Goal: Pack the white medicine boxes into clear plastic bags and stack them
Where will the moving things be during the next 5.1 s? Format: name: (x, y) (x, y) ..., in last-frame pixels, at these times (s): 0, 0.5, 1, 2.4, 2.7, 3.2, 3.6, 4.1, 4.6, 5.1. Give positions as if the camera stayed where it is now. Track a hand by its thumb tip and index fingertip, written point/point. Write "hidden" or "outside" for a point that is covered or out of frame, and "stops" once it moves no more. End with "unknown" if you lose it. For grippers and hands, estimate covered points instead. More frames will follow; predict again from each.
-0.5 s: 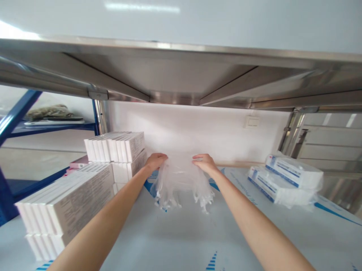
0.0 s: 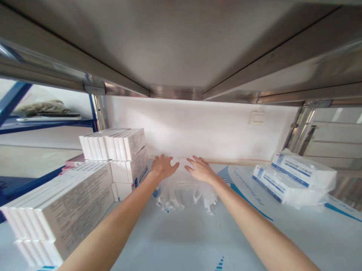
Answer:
clear plastic bag: (281, 187) (281, 187) (281, 187) (281, 187) (279, 183) (269, 181) (267, 198) outside outside outside
bundle of white medicine boxes: (278, 186) (278, 186) (278, 186) (278, 186) (275, 181) (269, 182) (269, 199) outside outside outside
left hand: (178, 162)/(174, 157) (169, 170)/(170, 159) (182, 158)/(180, 153) (250, 239)/(253, 228) (253, 243)/(259, 232) (250, 244)/(259, 233) (251, 256)/(261, 241) outside/(225, 253) outside/(203, 259) outside/(208, 243)
right hand: (187, 166)/(187, 158) (200, 169)/(198, 158) (195, 161)/(194, 155) (251, 189)/(244, 184) (277, 191)/(279, 178) (268, 190)/(275, 172) (283, 212)/(278, 183) outside/(227, 227) outside/(213, 257) outside/(255, 258)

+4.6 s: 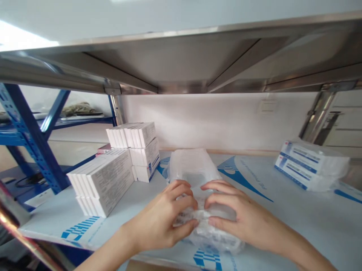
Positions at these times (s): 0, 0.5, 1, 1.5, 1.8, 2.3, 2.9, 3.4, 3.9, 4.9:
clear plastic bag: (206, 228) (213, 225) (211, 227) (207, 244) (214, 245) (205, 240) (203, 214) (199, 205) stops
bundle of white medicine boxes: (204, 224) (212, 224) (210, 219) (205, 219) (207, 218) (206, 216) (213, 174) (158, 153) (89, 154) (90, 158)
left hand: (195, 223)/(199, 213) (185, 221)/(203, 201) (189, 201)/(180, 219) (180, 243)/(187, 196) (186, 233)/(191, 191) (185, 238)/(187, 185) (182, 215)/(174, 169) (120, 210)/(50, 180) (86, 171)/(48, 144) (85, 171)/(38, 144)
right hand: (211, 222)/(209, 215) (239, 220)/(238, 212) (249, 204)/(241, 228) (232, 220)/(225, 221) (246, 240)/(218, 197) (224, 251)/(205, 189) (216, 169)/(217, 151) (149, 134)/(155, 123) (64, 142)/(76, 150) (114, 150)/(122, 149)

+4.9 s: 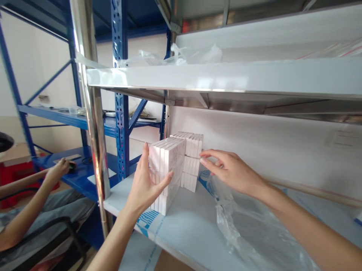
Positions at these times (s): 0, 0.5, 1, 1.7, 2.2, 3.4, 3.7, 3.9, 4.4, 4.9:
clear plastic bag: (255, 230) (255, 230) (283, 263) (269, 249) (317, 264) (288, 252) (272, 240) (257, 210) (249, 199) (247, 190)
left hand: (171, 170)/(147, 142) (226, 210)/(226, 197) (270, 211)/(263, 207) (280, 186)/(268, 189) (269, 213)/(266, 198) (255, 199)/(247, 202) (254, 190)/(239, 185) (243, 174)/(230, 166) unknown
right hand: (203, 159)/(199, 158) (301, 216)/(294, 209) outside (284, 197)/(280, 194) (317, 192)/(317, 185) (332, 205)/(337, 210) (319, 201)/(322, 201) (310, 199)/(297, 179) (289, 206)/(284, 198) (290, 207)/(281, 189)

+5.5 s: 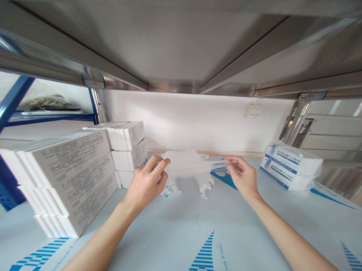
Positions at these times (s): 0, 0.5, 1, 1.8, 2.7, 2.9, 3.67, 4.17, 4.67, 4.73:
clear plastic bag: (189, 165) (187, 164) (160, 197) (183, 169) (182, 172) (184, 167) stops
left hand: (160, 169)/(169, 162) (153, 151)/(161, 155) (165, 130)/(164, 123) (173, 148)/(172, 146) (180, 163)/(177, 156) (177, 152)/(178, 151) (233, 207)/(233, 196) (268, 211)/(266, 204) (271, 213)/(267, 206) (271, 213)/(267, 206)
right hand: (227, 163)/(227, 160) (231, 157)/(223, 156) (194, 174)/(188, 145) (194, 152)/(191, 149) (185, 167)/(184, 160) (196, 154)/(192, 155) (237, 171)/(231, 170) (281, 162)/(279, 154) (287, 165)/(297, 159) (286, 166)/(299, 162)

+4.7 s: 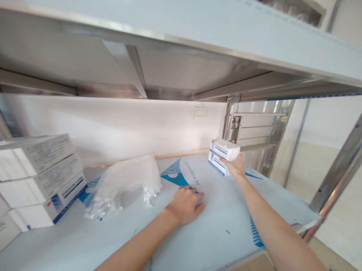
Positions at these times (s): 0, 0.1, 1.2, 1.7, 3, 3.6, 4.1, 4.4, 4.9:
clear plastic bag: (226, 149) (226, 149) (132, 216) (132, 225) (133, 225) (132, 224) (132, 225) (130, 222) (123, 225)
bundle of white medicine boxes: (225, 149) (225, 149) (127, 219) (126, 227) (129, 228) (129, 226) (128, 228) (126, 225) (118, 227)
left hand: (204, 204)/(205, 197) (205, 204)/(204, 198) (88, 257)/(108, 204) outside/(117, 212) (84, 238)/(101, 220) (86, 231)/(91, 232) (92, 239)/(110, 216) (81, 227)/(91, 228) outside/(73, 256)
right hand: (221, 157)/(228, 151) (221, 158)/(229, 153) (134, 238)/(129, 180) (115, 211)/(111, 209) (128, 219)/(124, 216) (133, 214)/(127, 220) (122, 224)/(115, 223) (122, 210)/(119, 214) (120, 230)/(134, 218)

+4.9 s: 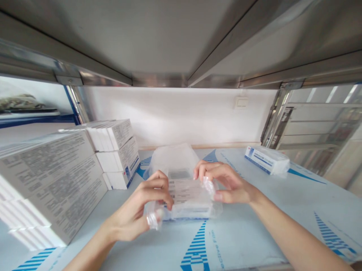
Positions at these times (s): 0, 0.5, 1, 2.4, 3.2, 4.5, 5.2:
clear plastic bag: (189, 199) (186, 215) (186, 215) (176, 213) (185, 207) (189, 210) (189, 210)
bundle of white medicine boxes: (188, 199) (184, 196) (185, 196) (177, 196) (190, 172) (97, 249) (70, 221)
left hand: (166, 217)/(170, 214) (132, 208)/(156, 214) (165, 205)/(171, 195) (174, 214)/(174, 184) (172, 204)/(161, 156) outside/(81, 237) (60, 257)/(66, 231)
right hand: (213, 201)/(215, 194) (207, 220)/(228, 214) (206, 220)/(200, 197) (185, 215)/(179, 191) (198, 181)/(196, 147) (79, 222)/(101, 193) (77, 214)/(96, 190)

